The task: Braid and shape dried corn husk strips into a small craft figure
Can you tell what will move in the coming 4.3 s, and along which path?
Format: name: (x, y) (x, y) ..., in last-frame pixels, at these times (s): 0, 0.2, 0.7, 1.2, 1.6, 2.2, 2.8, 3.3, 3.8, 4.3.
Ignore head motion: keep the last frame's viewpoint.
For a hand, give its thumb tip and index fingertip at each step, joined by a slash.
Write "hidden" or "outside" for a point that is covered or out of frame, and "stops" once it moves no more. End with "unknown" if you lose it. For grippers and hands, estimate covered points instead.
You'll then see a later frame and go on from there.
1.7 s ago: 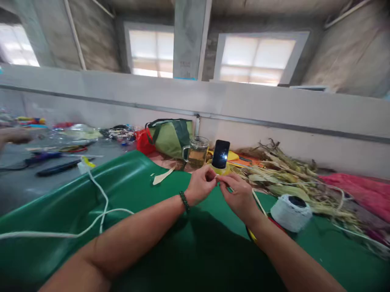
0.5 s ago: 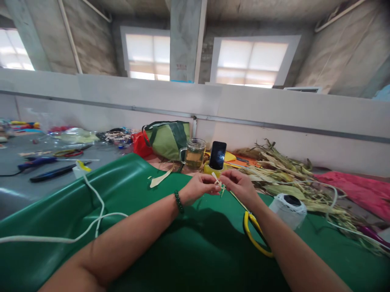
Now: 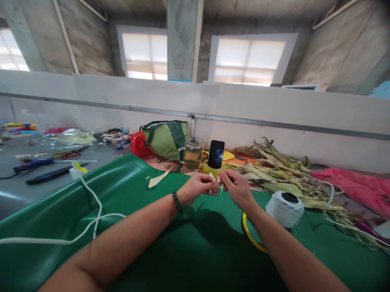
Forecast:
left hand: (223, 185)/(216, 187) (220, 180)/(215, 184) (217, 180)/(211, 185) (220, 185)/(213, 186) (221, 191)/(213, 195) (217, 187)/(212, 189) (218, 182)/(215, 184) (218, 187)/(219, 188) (219, 187)/(214, 189) (216, 178)/(218, 169)
right hand: (218, 172)/(222, 183) (214, 180)/(222, 192) (221, 178)/(227, 190) (221, 179)/(231, 191) (218, 178)/(221, 185) (215, 182)/(218, 187) (217, 179)/(216, 178) (215, 181)/(217, 186) (216, 182)/(218, 185) (217, 173)/(218, 179)

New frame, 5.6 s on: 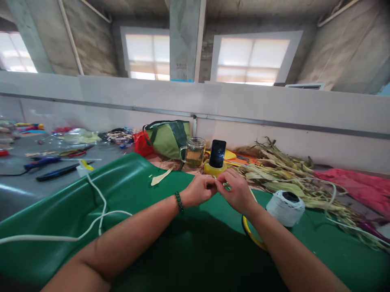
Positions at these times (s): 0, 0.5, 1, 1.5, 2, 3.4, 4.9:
small braid of pale corn husk strips: (216, 179) (214, 186) (219, 188) (217, 178) (214, 173) (214, 178) (208, 180)
left hand: (218, 188)/(218, 194) (227, 192)/(222, 197) (225, 188)/(222, 193) (217, 177)/(217, 176) (217, 174)/(219, 173) (216, 175)/(217, 182) (212, 173)/(212, 182)
right hand: (217, 179)/(218, 186) (215, 181)/(218, 188) (219, 178)/(228, 193) (220, 175)/(228, 189) (215, 178)/(216, 190) (215, 183)/(215, 187) (208, 187)/(214, 201)

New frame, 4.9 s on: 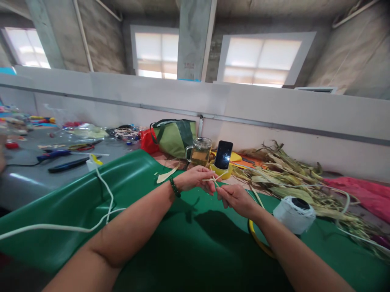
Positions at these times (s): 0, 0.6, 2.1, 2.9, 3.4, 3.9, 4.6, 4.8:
small braid of pale corn husk strips: (215, 181) (217, 185) (224, 191) (208, 170) (216, 173) (211, 171) (216, 178) (216, 180)
left hand: (220, 174)/(219, 183) (215, 197)/(212, 201) (232, 196)/(225, 199) (219, 166)/(212, 172) (225, 179)/(217, 175) (214, 165)/(211, 169) (218, 174)/(218, 177) (218, 179)/(218, 176)
right hand: (215, 188)/(220, 202) (219, 187)/(225, 200) (226, 176)/(230, 190) (231, 175)/(234, 188) (211, 182)/(210, 195) (229, 174)/(225, 176) (222, 180)/(222, 185) (223, 183)/(223, 188)

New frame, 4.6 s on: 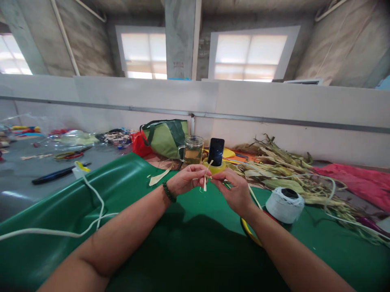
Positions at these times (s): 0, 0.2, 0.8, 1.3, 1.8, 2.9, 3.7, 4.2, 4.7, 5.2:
small braid of pale corn husk strips: (206, 176) (205, 178) (207, 182) (205, 191) (207, 190) (206, 184) (211, 174) (208, 173) (209, 173) (206, 182)
left hand: (207, 172)/(208, 175) (207, 177)/(209, 173) (211, 179)/(208, 186) (211, 194)/(206, 200) (212, 193)/(209, 195) (212, 184)/(206, 192) (215, 175)/(211, 180) (212, 171)/(212, 174) (215, 173)/(211, 178) (211, 186)/(205, 181)
right hand: (212, 178)/(212, 182) (212, 180)/(213, 185) (213, 182)/(211, 183) (212, 184)/(213, 190) (215, 191)/(211, 170) (209, 185)/(209, 187) (211, 177)/(211, 182) (213, 179)/(210, 175) (212, 177)/(213, 183) (210, 182)/(210, 180)

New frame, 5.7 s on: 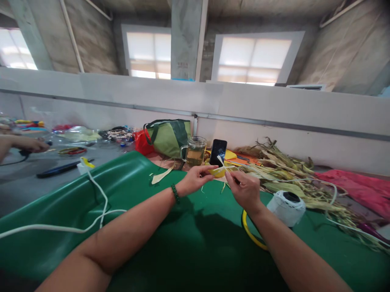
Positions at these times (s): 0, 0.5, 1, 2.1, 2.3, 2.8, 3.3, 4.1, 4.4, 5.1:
small braid of pale corn husk strips: (222, 167) (216, 172) (217, 173) (208, 180) (212, 179) (213, 176) stops
left hand: (216, 177)/(218, 168) (216, 174)/(218, 180) (213, 171)/(218, 173) (212, 183)/(211, 190) (213, 179)/(215, 183) (217, 179)/(220, 177) (219, 178)/(221, 174) (220, 175)/(216, 182) (218, 175)/(212, 185) (221, 177)/(216, 183)
right hand: (227, 172)/(227, 182) (218, 182)/(221, 190) (218, 176)/(221, 178) (218, 182)/(207, 179) (217, 180)/(215, 183) (215, 178)/(213, 182) (216, 177)/(218, 181) (216, 179)/(216, 185) stops

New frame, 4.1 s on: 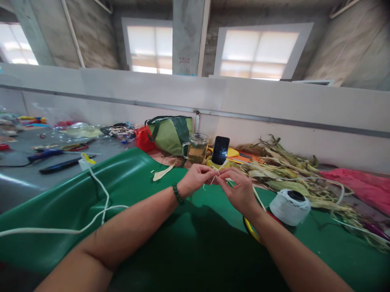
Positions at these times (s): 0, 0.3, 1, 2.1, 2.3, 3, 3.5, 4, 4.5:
left hand: (223, 173)/(218, 180) (221, 173)/(214, 182) (223, 175)/(219, 181) (224, 177)/(222, 173) (220, 174)/(218, 170) (224, 179)/(224, 176) (223, 173)/(220, 174) (225, 176)/(221, 175) (225, 177)/(223, 171)
right hand: (218, 177)/(219, 183) (218, 176)/(217, 179) (217, 176)/(218, 181) (223, 171)/(224, 167) (224, 175)/(223, 173) (217, 176)/(224, 167) (222, 173)/(224, 169) (220, 175)/(217, 176) (220, 174)/(221, 178)

